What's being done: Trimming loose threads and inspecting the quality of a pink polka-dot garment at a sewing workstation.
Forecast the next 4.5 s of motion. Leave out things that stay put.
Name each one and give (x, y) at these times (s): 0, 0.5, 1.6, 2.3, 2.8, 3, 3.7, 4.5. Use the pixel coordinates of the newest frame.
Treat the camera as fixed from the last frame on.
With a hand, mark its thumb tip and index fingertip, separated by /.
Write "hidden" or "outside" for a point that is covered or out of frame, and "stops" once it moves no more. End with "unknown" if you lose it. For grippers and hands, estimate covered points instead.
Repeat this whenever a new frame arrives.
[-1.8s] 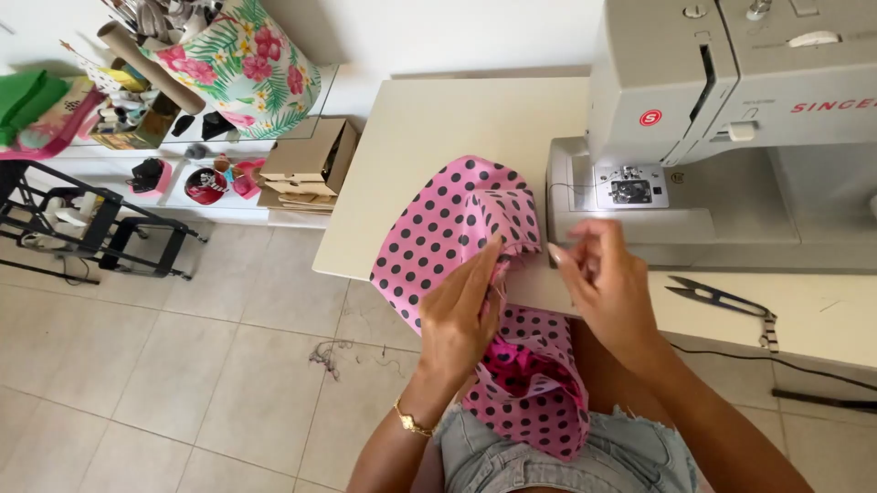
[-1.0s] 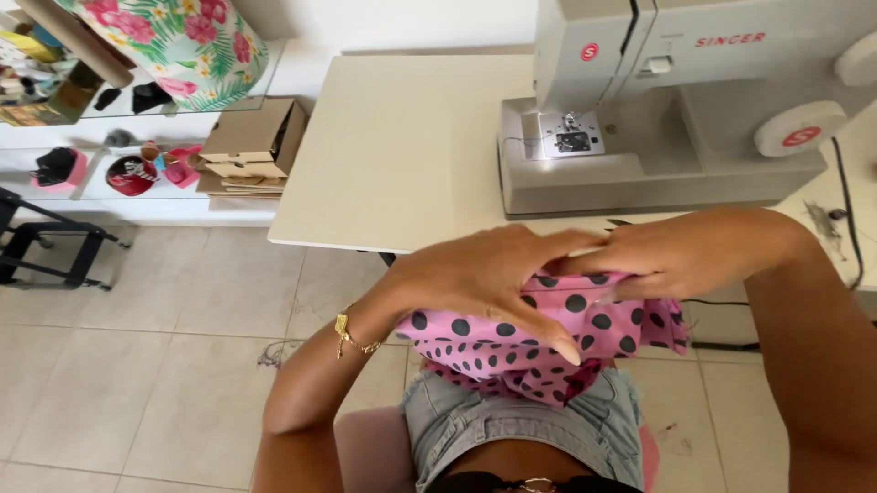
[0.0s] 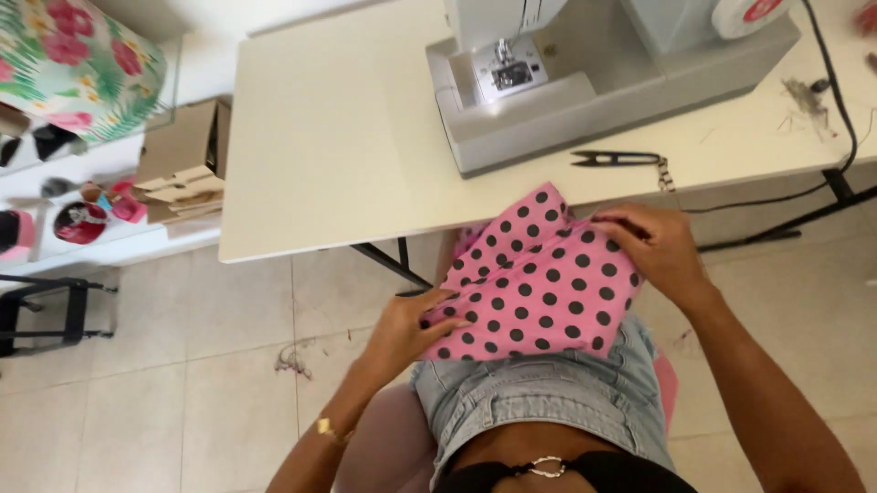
pink polka-dot garment: (532, 285) (539, 296) (533, 292) (521, 284) (531, 285) (530, 279) (521, 260) (524, 275)
left hand: (467, 330)/(460, 299) (572, 281)/(576, 266) (535, 263)/(543, 264) (497, 281)/(507, 273) (487, 285)/(488, 275) (469, 283)/(471, 274) (457, 241)/(464, 256) (456, 255)/(440, 262)
right hand: (597, 222)/(596, 216) (602, 259)/(605, 256) (535, 269)/(545, 274) (501, 272)/(503, 278) (489, 267)/(490, 274) (484, 274)/(485, 282) (451, 256)/(452, 263) (759, 122)/(770, 134)

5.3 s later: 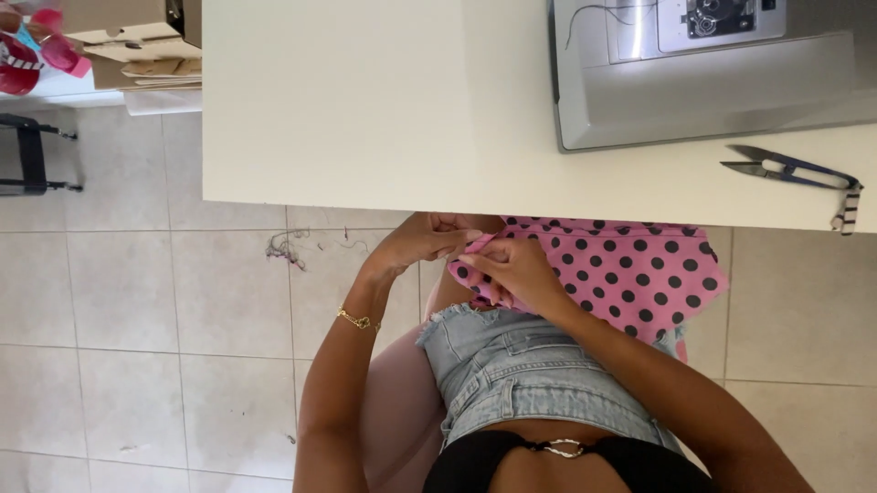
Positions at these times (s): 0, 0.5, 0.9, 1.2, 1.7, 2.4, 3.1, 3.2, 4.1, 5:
dark blue thread snips: (789, 168) (789, 168) (789, 168) (789, 168) (789, 168) (748, 168) (470, 284) (466, 282) (829, 199) (793, 185)
left hand: (479, 240)/(475, 244) (480, 242)/(476, 240) (477, 239)/(472, 241) (467, 228)/(454, 253) (476, 228)/(438, 235) (469, 221)/(466, 226) (448, 257)/(449, 252) (448, 260)/(448, 256) (280, 295)/(282, 284) (693, 298)/(685, 288)
right hand: (473, 258)/(468, 263) (477, 252)/(470, 259) (483, 249)/(472, 253) (566, 276)/(560, 290) outside (745, 180)/(759, 161) (467, 260)/(454, 285) (463, 259)/(451, 285) (780, 213)/(785, 154) (678, 316)/(707, 274)

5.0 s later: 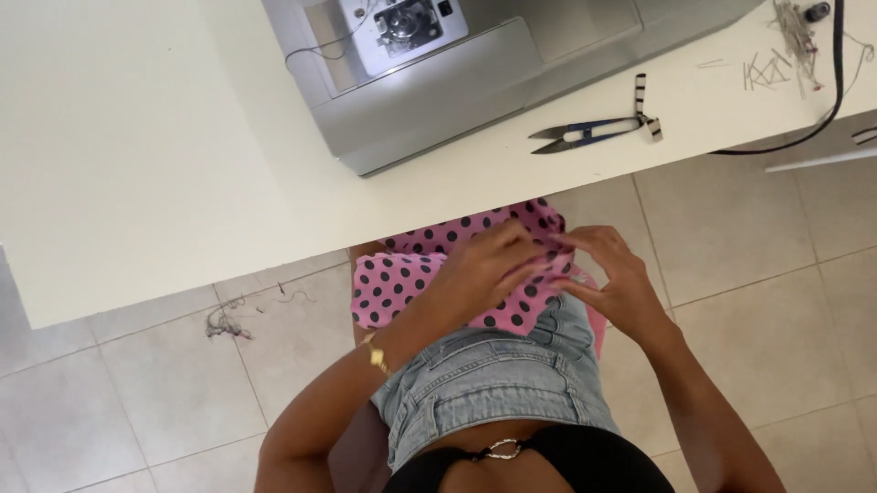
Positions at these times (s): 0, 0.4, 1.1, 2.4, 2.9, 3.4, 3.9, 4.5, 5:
pink polka-dot garment: (459, 271) (421, 377) outside hidden outside outside outside hidden outside
left hand: (541, 270)/(537, 261) outside outside unknown
right hand: (549, 285)/(558, 239) (520, 340)/(507, 308) (540, 234)/(534, 220) unknown

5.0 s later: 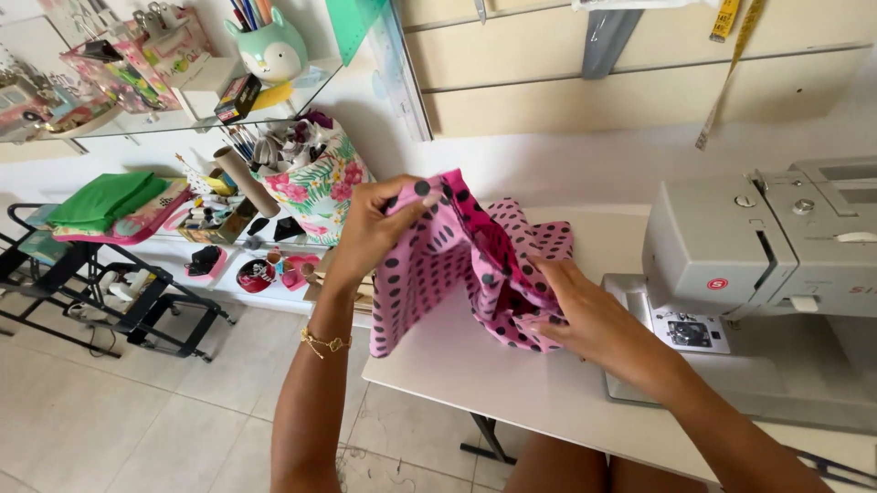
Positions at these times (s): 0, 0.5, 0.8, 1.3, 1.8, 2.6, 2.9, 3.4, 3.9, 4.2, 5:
pink polka-dot garment: (466, 267) (463, 280) (443, 251) (409, 244) (422, 258) (551, 348) (550, 351) (547, 333) stops
left hand: (439, 203)/(441, 204) (412, 212)/(417, 205) (337, 150)/(346, 158) (254, 166)/(270, 168) (253, 129)/(260, 122) (560, 325)/(565, 286) (573, 439)/(581, 389) outside/(609, 449) (627, 484)/(612, 475) (613, 476)/(601, 470) (629, 459)/(632, 457)
right hand: (543, 313)/(529, 256) (543, 310)/(523, 257) (556, 207)/(540, 206) (539, 175)/(527, 147) (524, 190)/(504, 160) (656, 405)/(646, 370) (665, 424)/(655, 394) (654, 435)/(635, 414) (656, 437)/(642, 408) (655, 437)/(641, 408) (642, 456)/(638, 451)

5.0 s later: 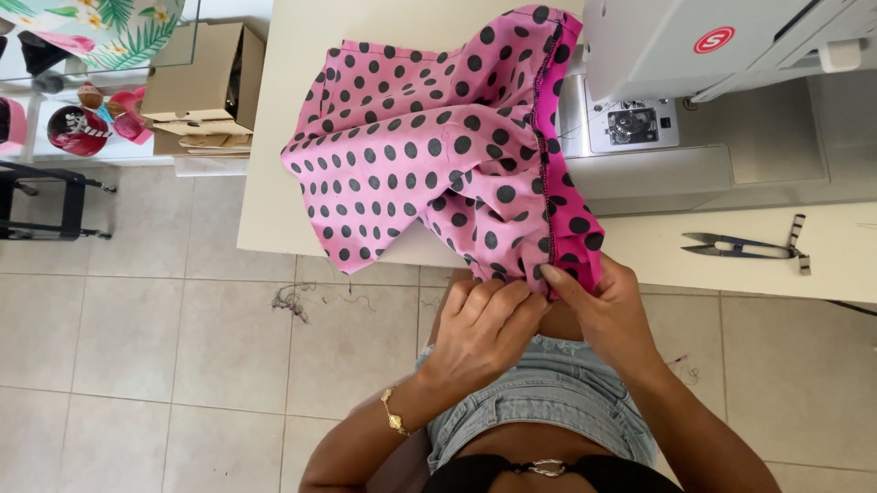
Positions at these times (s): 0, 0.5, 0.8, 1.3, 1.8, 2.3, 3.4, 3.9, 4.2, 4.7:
dark blue thread snips: (737, 246) (737, 246) (737, 246) (737, 246) (737, 246) (737, 246) (533, 325) (529, 313) (530, 312) (504, 304)
left hand: (542, 305)/(546, 297) (534, 322)/(532, 323) (540, 331)/(539, 342) (566, 432)/(566, 406) (502, 202)/(509, 131) (488, 178)/(478, 113) (506, 319)/(510, 315) (502, 315)/(505, 310) (502, 317)/(505, 318) (467, 298)/(469, 290)
right hand: (559, 275)/(555, 271) (543, 267)/(575, 294) (542, 267)/(576, 295) (563, 246)/(573, 271) (542, 300)/(547, 262) (599, 361)/(580, 332) (542, 340)/(542, 363) (536, 320)/(558, 353) (535, 320)/(568, 346) (509, 301)/(511, 332)

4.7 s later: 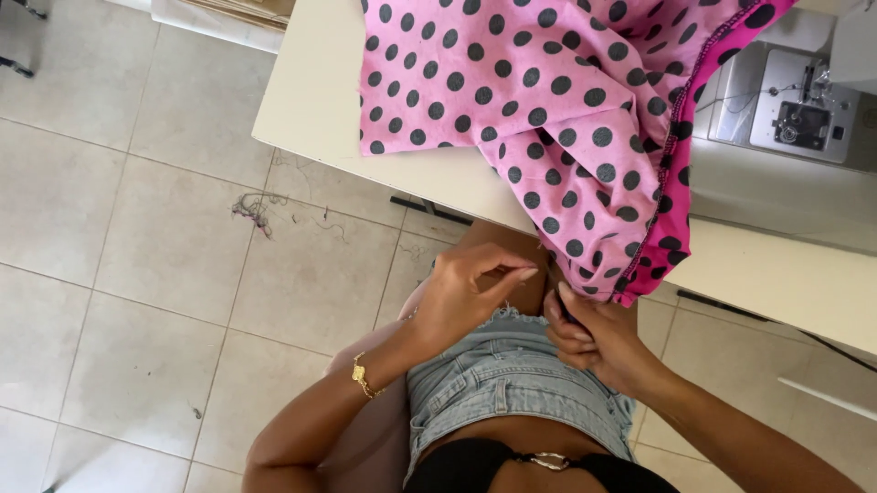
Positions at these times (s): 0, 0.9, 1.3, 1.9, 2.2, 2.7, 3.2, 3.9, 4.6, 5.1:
pink polka-dot garment: (551, 120) (551, 120) (551, 120) (551, 120) (551, 120) (551, 120) (551, 120) (551, 120) (577, 66) (573, 99)
dark blue thread snips: (556, 285) (587, 336) (635, 325) (618, 314) (613, 316) (609, 314) (745, 314) (848, 263) outside outside
left hand: (533, 273)/(534, 264) (365, 264)/(352, 232) (597, 310)/(605, 309) (603, 317)/(609, 321) (602, 320)/(609, 326) (601, 325)/(610, 325) (394, 272)/(396, 260) outside outside outside
right hand: (562, 283)/(554, 315) (584, 353)/(604, 377) (644, 339)/(654, 369) (627, 321)/(655, 353) (620, 324)/(656, 351) (614, 321)/(647, 350) (711, 331)/(697, 317) (815, 268)/(843, 255) (725, 153)/(724, 163) (725, 173)/(718, 199)

